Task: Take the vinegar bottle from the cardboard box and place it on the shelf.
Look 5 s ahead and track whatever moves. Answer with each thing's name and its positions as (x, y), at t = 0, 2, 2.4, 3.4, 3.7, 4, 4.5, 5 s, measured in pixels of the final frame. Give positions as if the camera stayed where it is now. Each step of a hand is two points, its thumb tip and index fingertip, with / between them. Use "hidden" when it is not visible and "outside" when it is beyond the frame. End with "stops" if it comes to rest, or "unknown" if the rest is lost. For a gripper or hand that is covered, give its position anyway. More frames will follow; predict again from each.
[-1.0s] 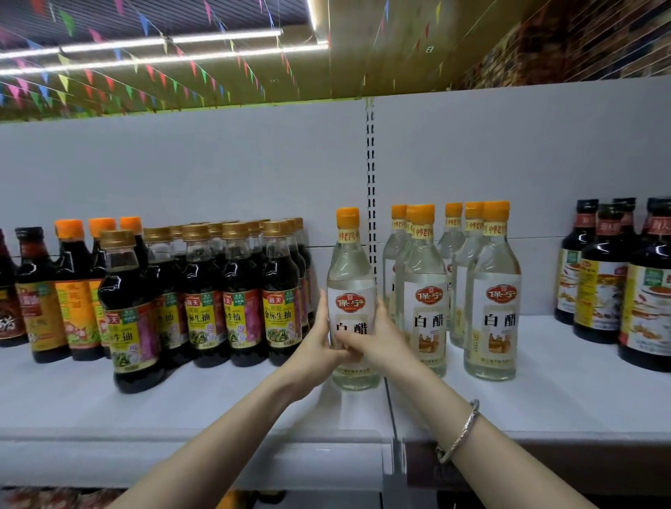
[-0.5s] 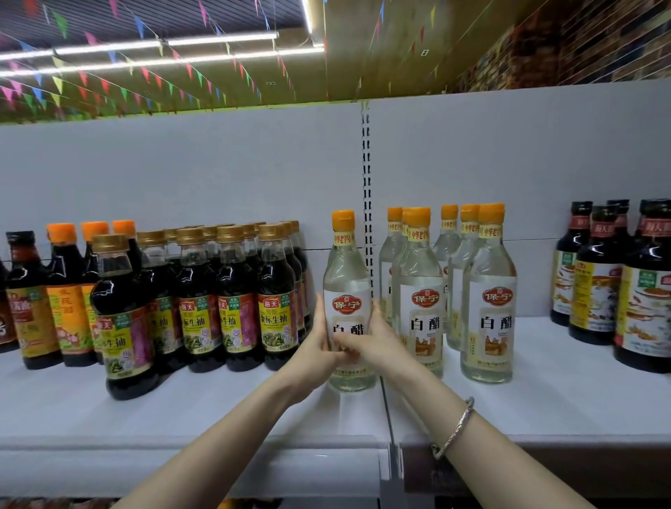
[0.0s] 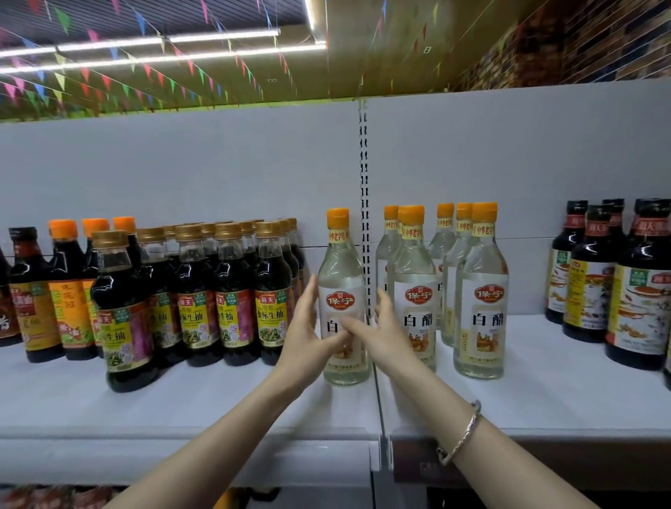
white vinegar bottle with orange cap: (343, 302) (360, 287) stops
left hand: (353, 334)/(318, 272) (391, 260)/(414, 267) (403, 251)/(385, 237) (403, 242)/(395, 231) (405, 240)/(394, 231) (397, 239)/(390, 232) (404, 228)/(402, 230) (398, 235)/(403, 234)

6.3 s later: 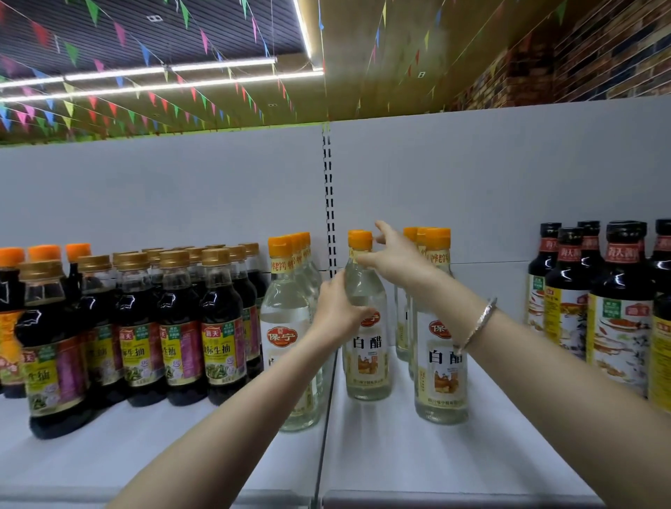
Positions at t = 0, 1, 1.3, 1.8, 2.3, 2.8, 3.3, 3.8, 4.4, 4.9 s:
left hand: (377, 305)/(349, 261) (331, 290)/(370, 299) (336, 293)/(377, 304) (338, 295)/(376, 308) (335, 291)/(371, 303) (372, 323)/(361, 303) (423, 318)/(422, 302) (416, 291)/(455, 306) (411, 288)/(448, 299) (463, 280)/(435, 262)
right hand: (355, 253)/(373, 218) (394, 293)/(370, 308) (393, 295)/(369, 310) (390, 289)/(360, 306) (391, 292)/(369, 306) (385, 295)/(383, 265) (466, 276)/(462, 275) (459, 286)/(418, 307) (436, 286)/(413, 302) (450, 276)/(446, 274)

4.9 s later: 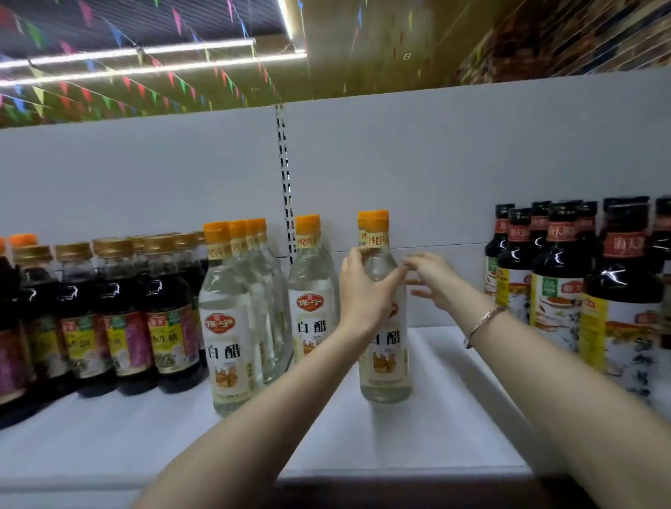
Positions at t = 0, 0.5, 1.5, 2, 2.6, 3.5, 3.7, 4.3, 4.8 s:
white vinegar bottle with orange cap: (386, 312) (372, 306) (369, 305) stops
white vinegar bottle with orange cap: (374, 289) (374, 289) (374, 295) (384, 296) (386, 292) (390, 289) stops
left hand: (404, 261)/(379, 245) (397, 259)/(369, 244) (397, 260)/(375, 243) (405, 262)/(342, 245) (398, 263)/(373, 269) (406, 262)/(372, 273) (405, 262)/(372, 272) (402, 262)/(361, 266) (401, 264)/(362, 265)
right hand: (403, 259)/(401, 257) (390, 265)/(394, 257) (373, 273)/(369, 270) (374, 271)/(365, 299) (389, 298)/(382, 294) (385, 294)/(381, 293) (382, 299)/(379, 293) (365, 245)/(370, 243) (360, 249)/(361, 243)

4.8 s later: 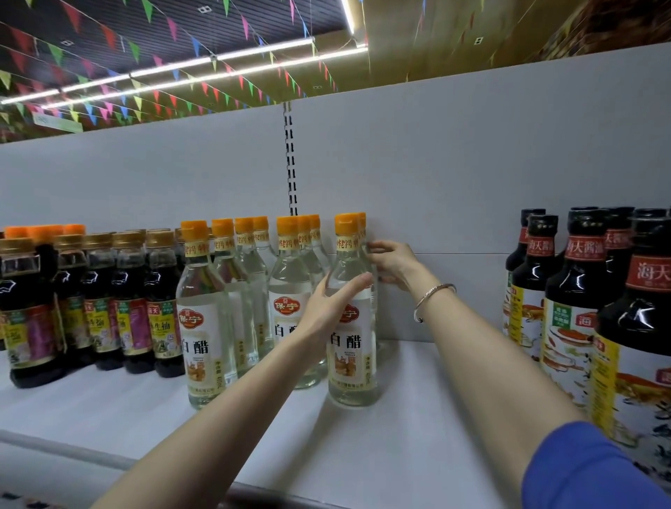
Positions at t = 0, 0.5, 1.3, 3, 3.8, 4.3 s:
left hand: (375, 274)/(352, 271) (376, 274)/(357, 271) (379, 269)/(363, 274) (328, 299)/(354, 317) (323, 296)/(361, 300) (325, 298)/(360, 306)
right hand: (357, 253)/(363, 246) (367, 251)/(375, 254) (363, 297)/(370, 284) (379, 290)/(340, 305) (376, 293)/(336, 308) (377, 295)/(335, 310)

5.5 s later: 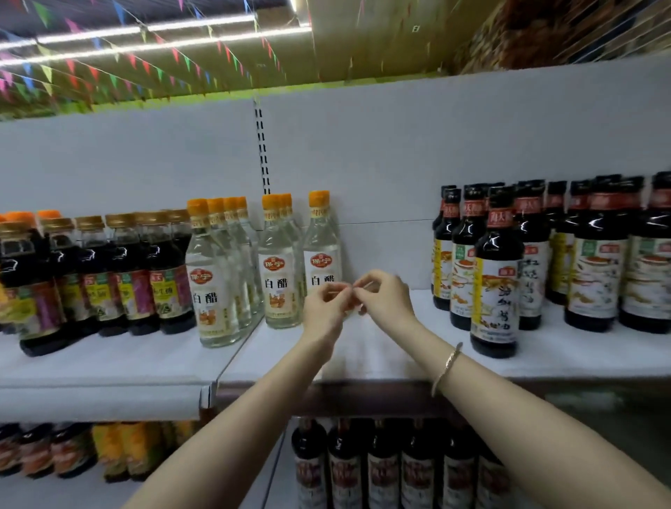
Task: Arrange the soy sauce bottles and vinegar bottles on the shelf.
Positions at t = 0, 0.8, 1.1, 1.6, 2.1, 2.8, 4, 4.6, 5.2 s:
dark soy sauce bottle with yellow and white label: (497, 279) (497, 280) (493, 278) (471, 277) (479, 276) (484, 277) (477, 275) (475, 274) (470, 275)
left hand: (350, 289)/(352, 290) (531, 317)/(481, 268) (521, 307)/(489, 268) (509, 305)/(466, 270) (503, 297)/(465, 260) (459, 231)/(472, 249) (471, 242)/(494, 250) (468, 241)/(493, 251) (455, 236)/(485, 248)
right hand: (355, 290)/(353, 291) (504, 295)/(538, 257) (499, 292)/(504, 265) (482, 288)/(483, 269) (477, 283)/(486, 262) (520, 235)/(485, 242) (500, 242)/(465, 248) (496, 244)/(465, 249) (495, 237)/(465, 240)

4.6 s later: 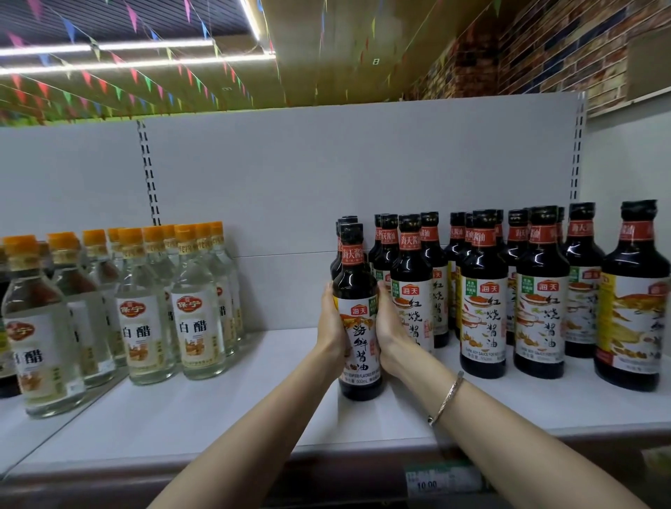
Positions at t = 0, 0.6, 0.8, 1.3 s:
right hand: (375, 284)/(346, 289) (376, 275)/(351, 278) (376, 274)/(351, 277) (374, 269)/(348, 274)

